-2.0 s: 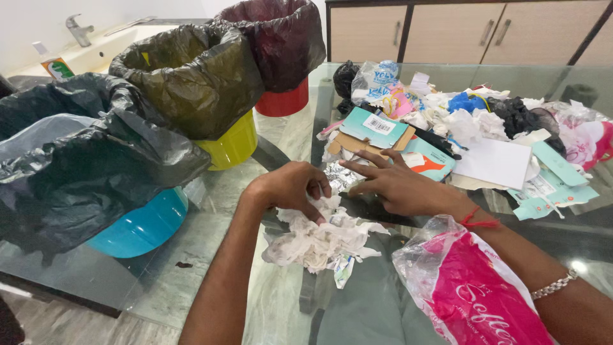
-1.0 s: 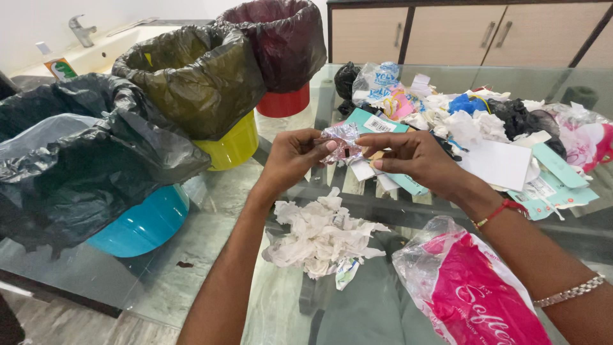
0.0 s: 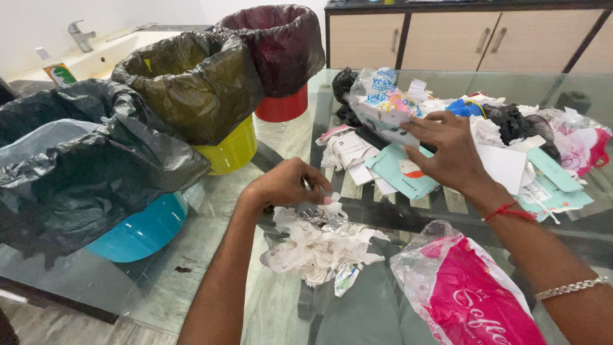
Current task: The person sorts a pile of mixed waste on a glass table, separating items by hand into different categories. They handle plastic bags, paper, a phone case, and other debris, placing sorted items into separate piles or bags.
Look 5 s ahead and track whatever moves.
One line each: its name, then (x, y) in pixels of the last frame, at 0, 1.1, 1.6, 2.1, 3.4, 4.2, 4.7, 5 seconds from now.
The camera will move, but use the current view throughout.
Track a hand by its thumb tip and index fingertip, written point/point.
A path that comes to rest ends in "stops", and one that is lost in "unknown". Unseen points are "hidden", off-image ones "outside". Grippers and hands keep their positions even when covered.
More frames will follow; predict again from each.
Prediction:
flattened teal carton with barcode and brown flaps: (388, 125) (360, 129) (370, 137) (417, 150) outside outside stops
flattened teal carton with orange graphic: (404, 171) (404, 171) (404, 171) (404, 171) (404, 171) (404, 171) (419, 169) (421, 167)
left hand: (326, 205)/(325, 192) (331, 143)/(317, 108) (331, 144)/(327, 136) (375, 163)/(374, 144) (368, 195)/(361, 178) (381, 189)/(375, 171) (398, 188)/(400, 163) (400, 191)/(405, 173)
right hand: (408, 153)/(404, 128) (386, 155)/(395, 91) (385, 151)/(388, 118) (417, 169)/(420, 147) (575, 297)/(559, 254) (561, 235)/(570, 207) (453, 202)/(448, 180) (456, 193)/(452, 183)

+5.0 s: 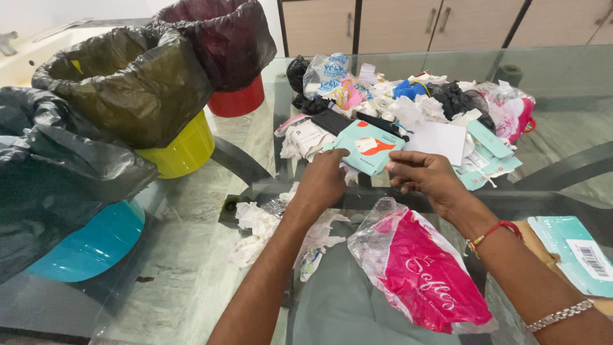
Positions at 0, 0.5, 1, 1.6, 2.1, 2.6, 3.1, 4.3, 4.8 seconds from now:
flattened teal carton with orange graphic: (366, 147) (386, 135) (406, 136) (401, 136) (418, 125) (570, 128) (590, 249) (608, 251) (608, 251)
black phone case: (332, 122) (332, 122) (332, 122) (332, 122) (332, 122) (332, 122) (332, 122) (332, 122) (347, 129)
left hand: (343, 172)/(346, 154) (343, 143)/(342, 136) (344, 139)/(356, 140) (370, 160)/(353, 131) (382, 163)/(363, 123) (356, 173)/(341, 142) (344, 182)/(327, 157) (355, 162)/(340, 152) (350, 172)/(345, 162)
right hand: (394, 168)/(391, 159) (421, 148)/(430, 138) (435, 170)/(437, 158) (429, 180)/(430, 170) (451, 152)/(449, 137) (607, 128)/outside (584, 213)/(568, 200) (408, 178)/(400, 164) (386, 173)/(371, 160)

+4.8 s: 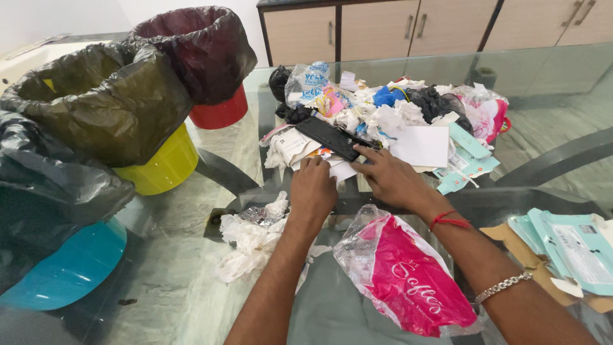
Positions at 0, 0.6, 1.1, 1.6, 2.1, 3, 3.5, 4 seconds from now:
black phone case: (329, 137) (348, 115) (375, 92) (376, 119) (377, 119) (498, 182) (566, 231) (594, 239)
left hand: (334, 180)/(328, 170) (336, 185)/(333, 166) (339, 180)/(334, 168) (342, 146)/(326, 131) (352, 151)/(346, 143) (354, 177)/(342, 153) (350, 187)/(341, 167) (349, 187)/(341, 166)
right hand: (369, 180)/(354, 167) (376, 138)/(376, 102) (402, 112)/(415, 74) (420, 96)/(418, 88) (398, 100)/(408, 69) (489, 135)/(488, 105) (547, 196)/(535, 175) (554, 203)/(558, 184)

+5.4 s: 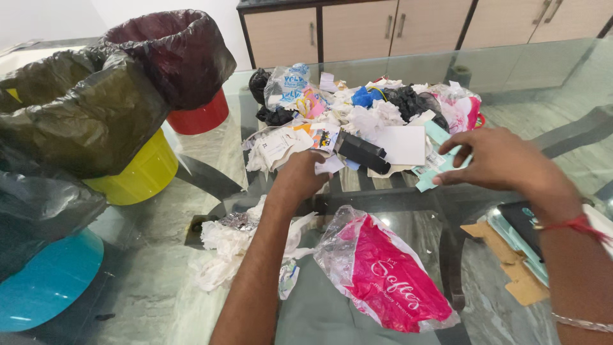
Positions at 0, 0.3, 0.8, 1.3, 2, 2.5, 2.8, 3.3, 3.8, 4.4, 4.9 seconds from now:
small flattened black carton: (362, 152) (359, 151) (372, 139) (367, 148) (378, 156) (463, 158) (537, 192) (546, 231) stops
flattened white carton with colorful print: (322, 138) (324, 137) (321, 132) (324, 139) (324, 139) (324, 139) (324, 139) (324, 139) (320, 142) (321, 117) (315, 102)
left hand: (327, 179)/(321, 165) (328, 155)/(321, 144) (338, 155)/(331, 136) (339, 152)/(318, 132) (348, 161)/(331, 137) (336, 170)/(321, 146) (323, 179)/(316, 155) (328, 182)/(329, 166) (332, 181)/(325, 161) (341, 165)/(314, 130) (286, 141)/(297, 125)
right hand: (438, 184)/(447, 153) (376, 169)/(390, 140) (388, 152)/(395, 130) (396, 157)/(396, 150) (386, 163)/(391, 148) (471, 156)/(479, 148) (540, 183)/(540, 170) (550, 220)/(553, 205) (454, 163)/(473, 148) (380, 167)/(381, 159) (382, 158)/(385, 147)

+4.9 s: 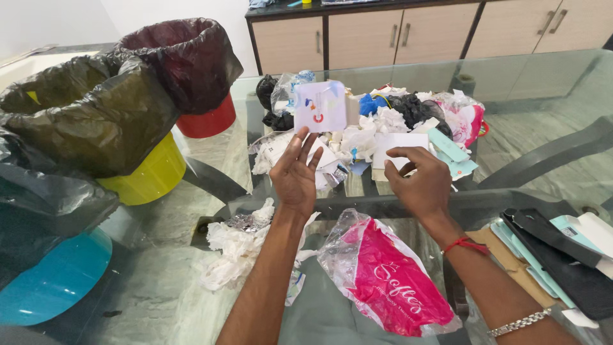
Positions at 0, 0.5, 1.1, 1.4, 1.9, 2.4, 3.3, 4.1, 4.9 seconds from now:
flattened white carton with colorful print: (323, 106) (396, 132) (463, 135) (542, 179) (576, 243) (555, 250) stops
small multicolored candy wrapper: (337, 174) (337, 174) (338, 174) (339, 166) (330, 152) (329, 146) (341, 159) (245, 220) (243, 205)
left hand: (292, 145)/(303, 129) (353, 162)/(363, 147) (333, 185)/(338, 169) (332, 177)/(336, 167) (333, 156)/(326, 154) (330, 153)/(322, 146) (337, 151)/(331, 155) (265, 217)/(258, 210) (330, 168)/(319, 144)
right hand: (386, 162)/(389, 152) (404, 143)/(405, 141) (474, 124)/(479, 108) (541, 167)/(542, 148) (564, 226)/(572, 220) (487, 163)/(505, 154) (368, 181)/(369, 174) (364, 182)/(363, 173) (381, 153)/(377, 128)

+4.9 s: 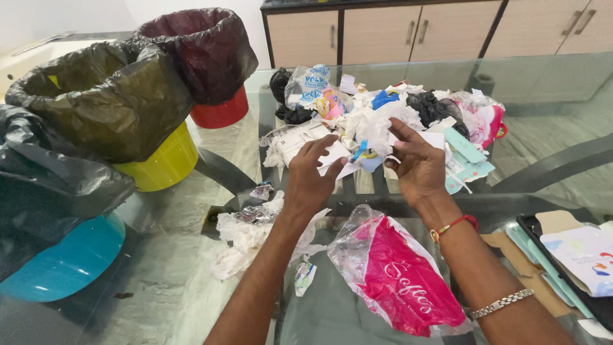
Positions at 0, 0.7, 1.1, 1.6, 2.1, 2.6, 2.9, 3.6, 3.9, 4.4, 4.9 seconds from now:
crumpled white tissue: (375, 129) (342, 148) (312, 141) (254, 219) (249, 224) (243, 230) stops
small blue wrapper scrap: (360, 150) (384, 201) (377, 206) (378, 189) (371, 167) (373, 168) (336, 164) (304, 188) (290, 198) (267, 214) (267, 214)
flattened white and lavender-blue carton: (431, 142) (431, 142) (431, 142) (431, 142) (431, 142) (431, 142) (431, 142) (417, 148) (431, 136) (424, 108) (362, 142)
left hand: (346, 161)/(335, 136) (347, 147)/(344, 136) (319, 152)/(303, 123) (253, 239)/(251, 211) (289, 195)/(258, 159) (363, 176)/(366, 164) (341, 163)/(336, 160) (274, 210)/(275, 203) (265, 224)/(269, 210) (313, 165)/(298, 141) (341, 160)/(312, 139)
right hand: (398, 148)/(395, 124) (377, 181)/(363, 156) (383, 209)/(382, 199) (382, 189)/(386, 186) (382, 170)/(379, 164) (372, 172)/(379, 165) (397, 151)/(405, 143) (423, 161)/(455, 136) (443, 139)/(459, 130) (432, 136)/(433, 135) (391, 162)/(401, 162)

